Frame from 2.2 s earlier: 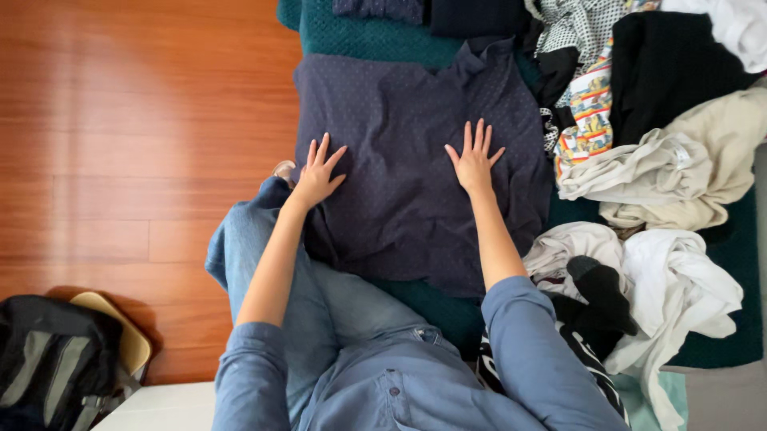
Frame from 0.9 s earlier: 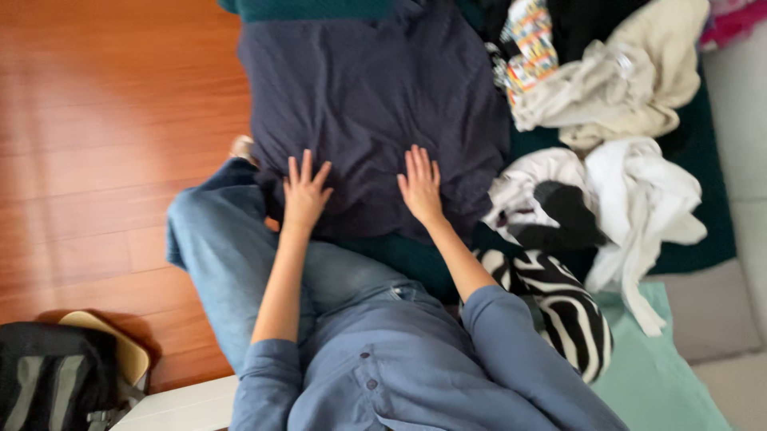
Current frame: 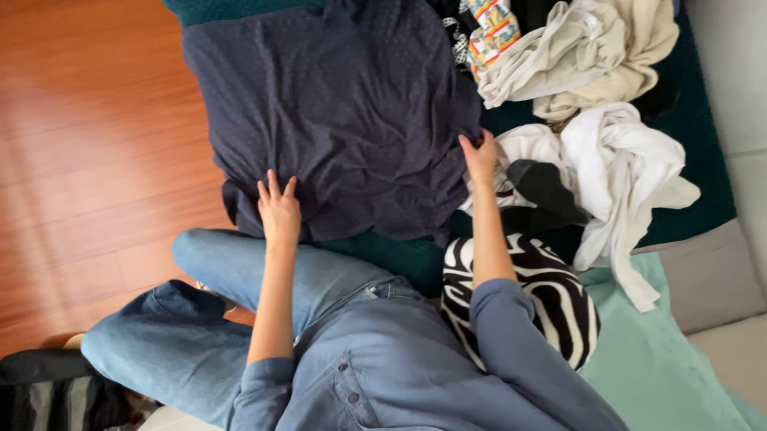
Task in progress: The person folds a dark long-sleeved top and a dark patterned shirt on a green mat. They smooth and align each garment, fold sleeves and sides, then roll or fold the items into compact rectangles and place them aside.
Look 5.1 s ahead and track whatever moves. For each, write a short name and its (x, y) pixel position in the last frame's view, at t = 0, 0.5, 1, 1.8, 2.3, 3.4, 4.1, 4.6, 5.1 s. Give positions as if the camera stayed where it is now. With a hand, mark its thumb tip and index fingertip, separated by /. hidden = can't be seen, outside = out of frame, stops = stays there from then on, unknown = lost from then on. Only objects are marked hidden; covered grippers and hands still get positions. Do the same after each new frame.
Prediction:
dark navy dotted shirt: (338, 120) (330, 120) (317, 122) (324, 123) (321, 123) (322, 123) (321, 121) (314, 120) (302, 128)
left hand: (293, 199)/(292, 177) (291, 201)/(289, 175) (292, 203)/(291, 177) (294, 204)/(293, 177) (293, 205)/(291, 179) (291, 206)/(291, 178) (289, 207)/(292, 179) (292, 188)/(290, 174) (328, 181)/(330, 166)
right hand: (463, 135)/(478, 126) (464, 127)/(486, 115) (397, 143)/(401, 133) (478, 70)/(469, 68) (455, 72)/(460, 63) (454, 77)/(454, 76) (436, 89)/(463, 64) (394, 154)/(386, 128) (373, 187)/(374, 175)

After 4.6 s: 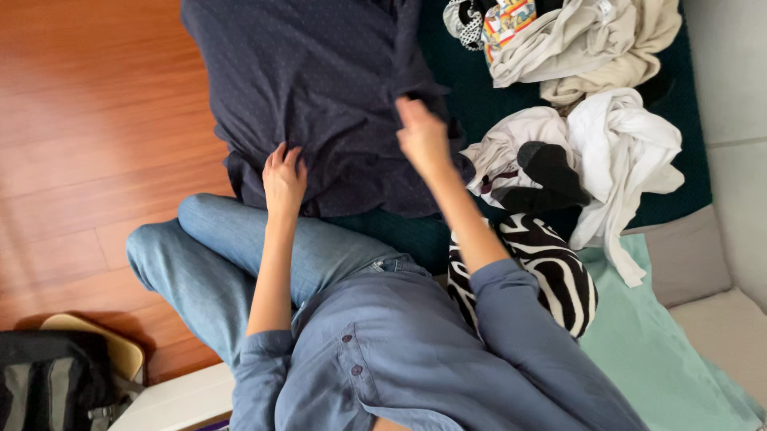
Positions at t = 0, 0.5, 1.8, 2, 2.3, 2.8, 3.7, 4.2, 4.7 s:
dark navy dotted shirt: (326, 91) (313, 98) (310, 102) (312, 104) (311, 104) (306, 107) (309, 106) (306, 103) (322, 99)
left hand: (299, 161)/(297, 146) (338, 155)/(341, 140) (343, 91)/(343, 107) (353, 94)/(350, 110) (355, 103)/(355, 104) (356, 102)/(356, 110) (358, 133)/(364, 133) (358, 142)/(358, 119) (297, 139)/(295, 117)
right hand: (406, 131)/(400, 104) (382, 164)/(384, 153) (399, 155)/(412, 142) (371, 135)/(379, 97) (395, 108)/(391, 103) (369, 125)/(368, 92) (418, 81)/(416, 76) (411, 116)/(423, 114) (461, 94)/(470, 87)

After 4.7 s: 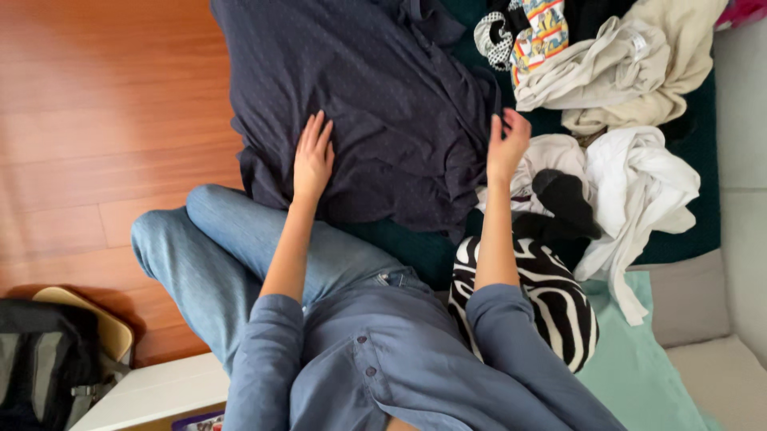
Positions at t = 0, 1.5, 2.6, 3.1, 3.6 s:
dark navy dotted shirt: (357, 105) (355, 89) (367, 90) (378, 97) (374, 107)
left hand: (328, 141)/(329, 120) (322, 145)/(323, 117) (323, 144)/(327, 120) (306, 189)/(271, 163) (263, 182)/(243, 183)
right hand: (496, 117)/(506, 112) (477, 45)/(481, 32) (428, 107)/(443, 86) (425, 200)/(432, 167) (442, 248)/(425, 199)

